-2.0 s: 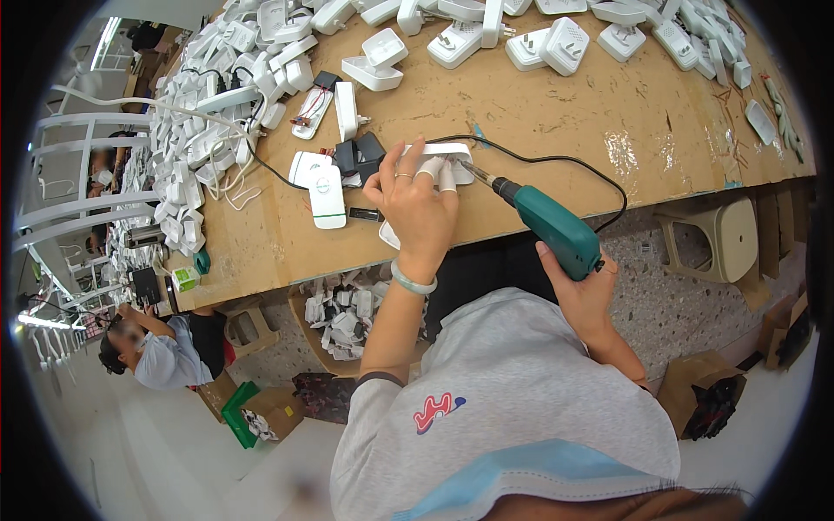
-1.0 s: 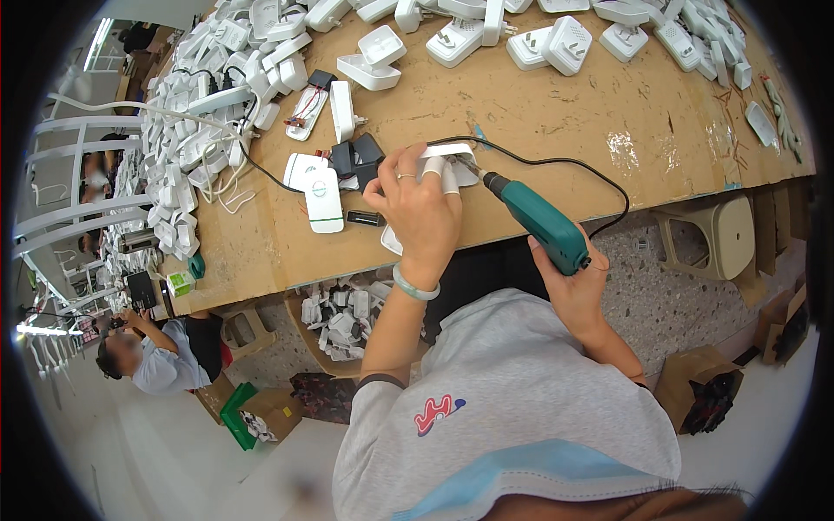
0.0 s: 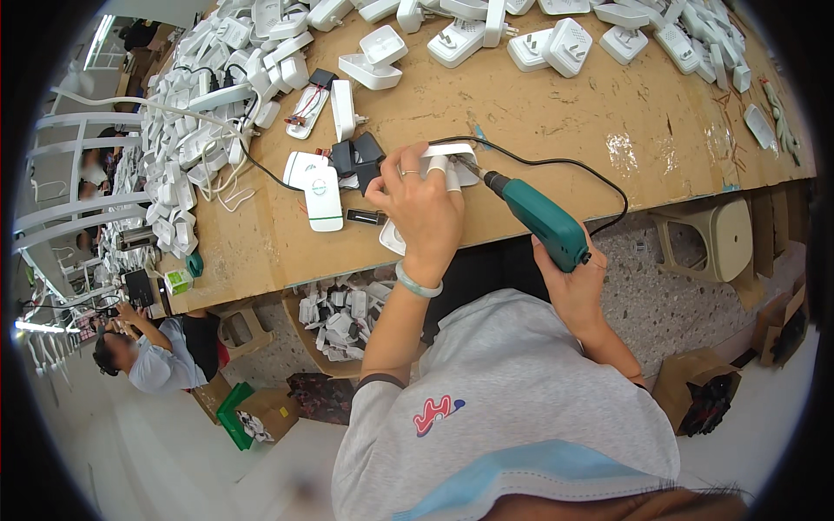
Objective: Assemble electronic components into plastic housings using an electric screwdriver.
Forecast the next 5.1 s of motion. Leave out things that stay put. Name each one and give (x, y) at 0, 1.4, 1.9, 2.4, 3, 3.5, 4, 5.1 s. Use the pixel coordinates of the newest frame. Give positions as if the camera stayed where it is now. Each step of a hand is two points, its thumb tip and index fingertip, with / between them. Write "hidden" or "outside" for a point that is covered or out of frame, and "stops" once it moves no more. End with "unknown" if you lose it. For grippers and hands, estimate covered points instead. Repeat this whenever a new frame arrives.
green soldering gun: (542, 221) (564, 235) (548, 223) (543, 221) (543, 227) (581, 246) (637, 243) (628, 234)
white plastic housing: (452, 164) (449, 164) (451, 164) (451, 165) (450, 164) (449, 165) (448, 163) (342, 311)
white cover with wired black module: (391, 236) (391, 236) (391, 236) (391, 236) (391, 236) (391, 236) (391, 236) (335, 323)
left hand: (443, 177)/(438, 170) (447, 175)/(441, 164) (438, 182)/(436, 173) (437, 180)/(436, 166) (437, 180)/(436, 168) (436, 181)/(437, 168) (434, 182)/(435, 167) (332, 313)/(336, 307)
right hand: (537, 242)/(548, 228) (549, 254)/(559, 243) (537, 240)/(548, 224) (536, 239)/(547, 227) (539, 244)/(550, 232) (560, 263)/(571, 249) (599, 254)/(614, 246) (591, 247)/(605, 237)

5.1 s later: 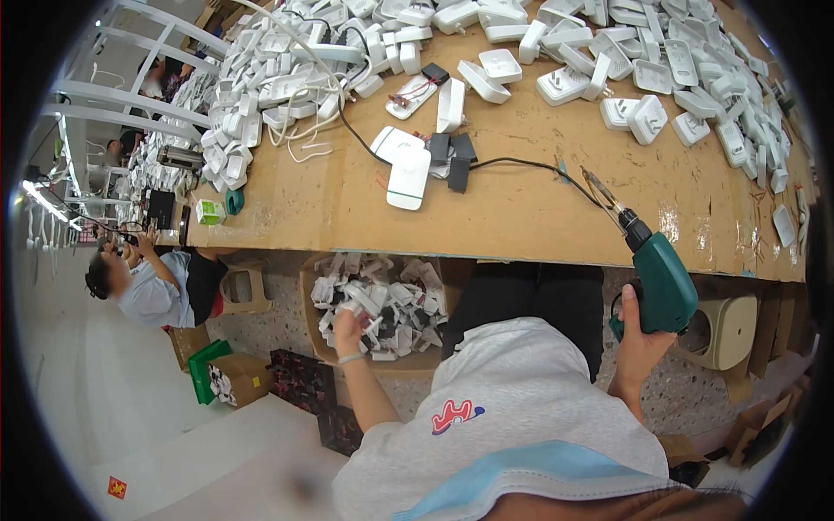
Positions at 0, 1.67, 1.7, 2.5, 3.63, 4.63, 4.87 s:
green soldering gun: (662, 280) (680, 297) (680, 299) (616, 311) (587, 277) (592, 287) (590, 284)
white plastic housing: (450, 106) (450, 106) (450, 106) (537, 203) stops
white cover with wired black module: (412, 95) (404, 89) (405, 88) (473, 200) (456, 212) stops
left hand: (351, 301)/(355, 297) (420, 88)/(417, 81) (418, 87)/(417, 83) (519, 217)/(523, 201) (519, 208)/(520, 193) stops
right hand: (631, 286)/(643, 280) (646, 298)/(661, 293) (646, 300)/(660, 295) (595, 320)/(607, 311) (577, 291)/(590, 278) stops

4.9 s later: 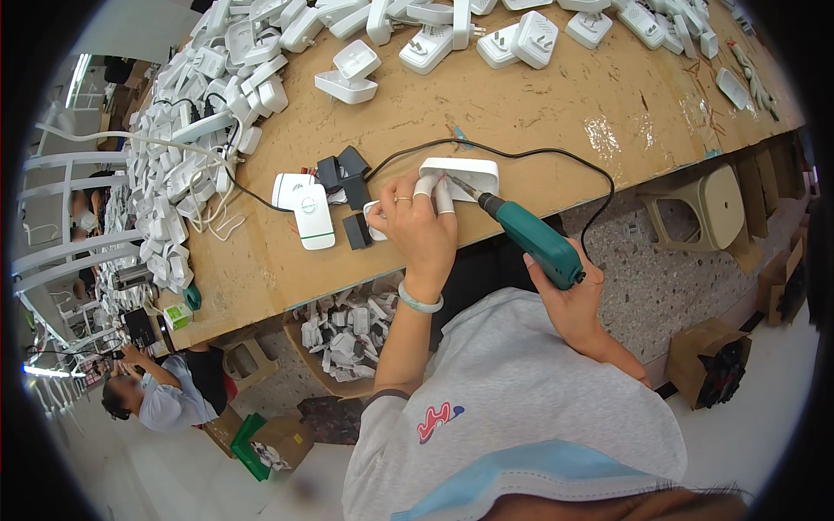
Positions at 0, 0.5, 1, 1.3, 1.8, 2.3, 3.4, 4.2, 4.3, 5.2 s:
green soldering gun: (538, 242) (569, 258) (564, 254) (536, 239) (522, 226) (526, 226) (565, 241) (545, 238) (535, 234) (525, 230)
white plastic housing: (460, 178) (437, 171) stops
left hand: (437, 195)/(431, 177) (422, 200)/(412, 184) (422, 200)/(409, 188) (422, 204)/(410, 186) (427, 204)/(414, 189) stops
right hand: (532, 259)/(541, 239) (550, 275)/(561, 255) (546, 273)/(556, 252) (529, 258)/(537, 237) (519, 246)/(525, 228) (522, 246)/(527, 227) (546, 262)/(555, 250) (533, 258)/(541, 244) (527, 253)/(534, 236) (521, 248)/(528, 230)

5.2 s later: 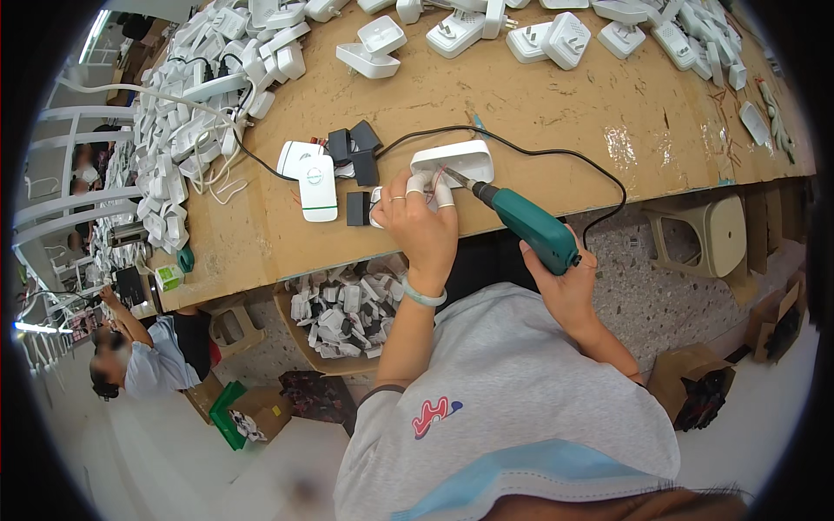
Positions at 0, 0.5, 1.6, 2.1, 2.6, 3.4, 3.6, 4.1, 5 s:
green soldering gun: (533, 228) (573, 247) (585, 257) (565, 243) (546, 228) (534, 220) stops
left hand: (438, 185)/(426, 179) (438, 188)/(427, 175) (443, 185)/(432, 169) (432, 185)/(427, 171) (433, 175)/(426, 166) (432, 176)/(426, 167) (433, 175)/(426, 166) (434, 173)/(428, 161) (434, 174)/(428, 160)
right hand: (527, 245)/(536, 228) (551, 264)/(560, 254) (558, 276)/(570, 259) (544, 262)/(553, 249) (533, 246)/(543, 233) (526, 240)/(535, 223) stops

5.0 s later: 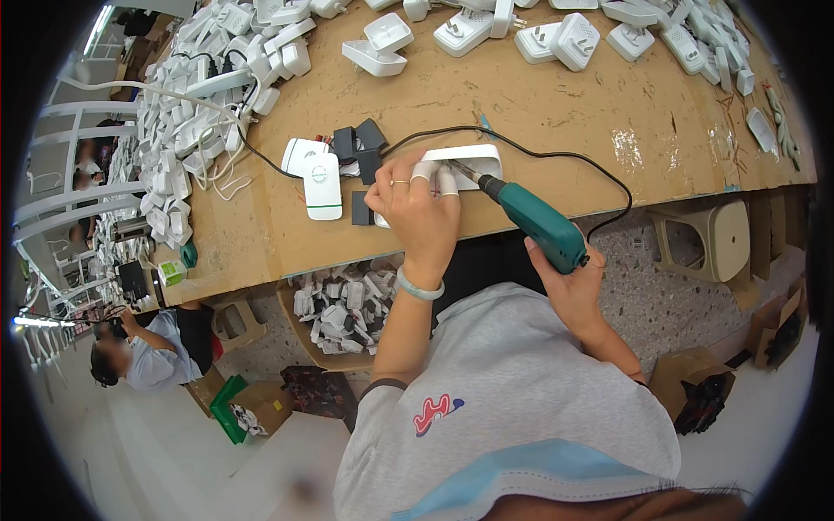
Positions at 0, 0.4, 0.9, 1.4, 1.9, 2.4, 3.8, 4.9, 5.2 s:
green soldering gun: (540, 225) (540, 225) (545, 232) (590, 253) (622, 259) (629, 257) (657, 214) (680, 239) (678, 238)
white plastic housing: (461, 167) (463, 167) (464, 168) (463, 168) (462, 168) (449, 183) hidden hidden hidden
left hand: (440, 174)/(434, 160) (441, 180)/(434, 167) (442, 173)/(436, 161) (441, 173)/(436, 160) (443, 181)/(432, 168) (429, 195)/(419, 194) (282, 213)/(265, 199) (420, 166)/(406, 139) (331, 134)/(320, 126)
right hand: (532, 245)/(541, 228) (533, 243)/(542, 228) (538, 251)/(548, 233) (564, 269)/(574, 257) (586, 273)/(600, 253) (590, 269)/(606, 249) (618, 228)/(631, 219) (644, 242)/(659, 227) (640, 242)/(653, 230)

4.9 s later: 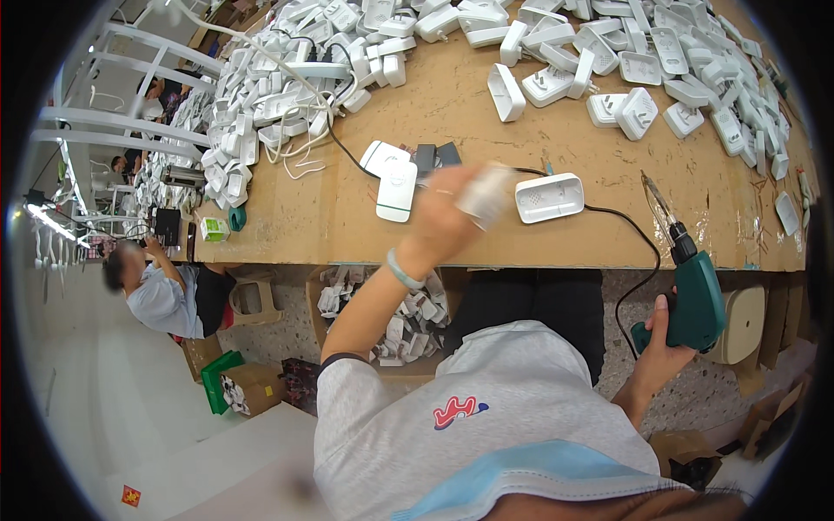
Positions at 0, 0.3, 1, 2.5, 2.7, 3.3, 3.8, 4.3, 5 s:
green soldering gun: (696, 298) (694, 297) (691, 300) (622, 287) (619, 282) (617, 275) (618, 281) (639, 301) (648, 305)
white cover with wired black module: (382, 158) (395, 155) (355, 127) (486, 227) stops
white cover with green logo and black module: hidden hidden (411, 125) (494, 141) stops
left hand: (489, 193)/(485, 166) (414, 146)/(405, 137) (371, 123)/(372, 121) (542, 214)/(548, 197) (543, 215)/(549, 194) (542, 215)/(550, 194) (543, 216)/(548, 195) (541, 218)/(543, 203) (530, 227)/(522, 205)
right hand: (664, 297)/(679, 287) (661, 296)/(674, 288) (656, 300)/(671, 289) (609, 299)/(623, 287) (608, 293)/(623, 281) (607, 288)/(620, 278) (609, 292)/(621, 284) (618, 308)/(629, 302) (622, 311)/(630, 306)

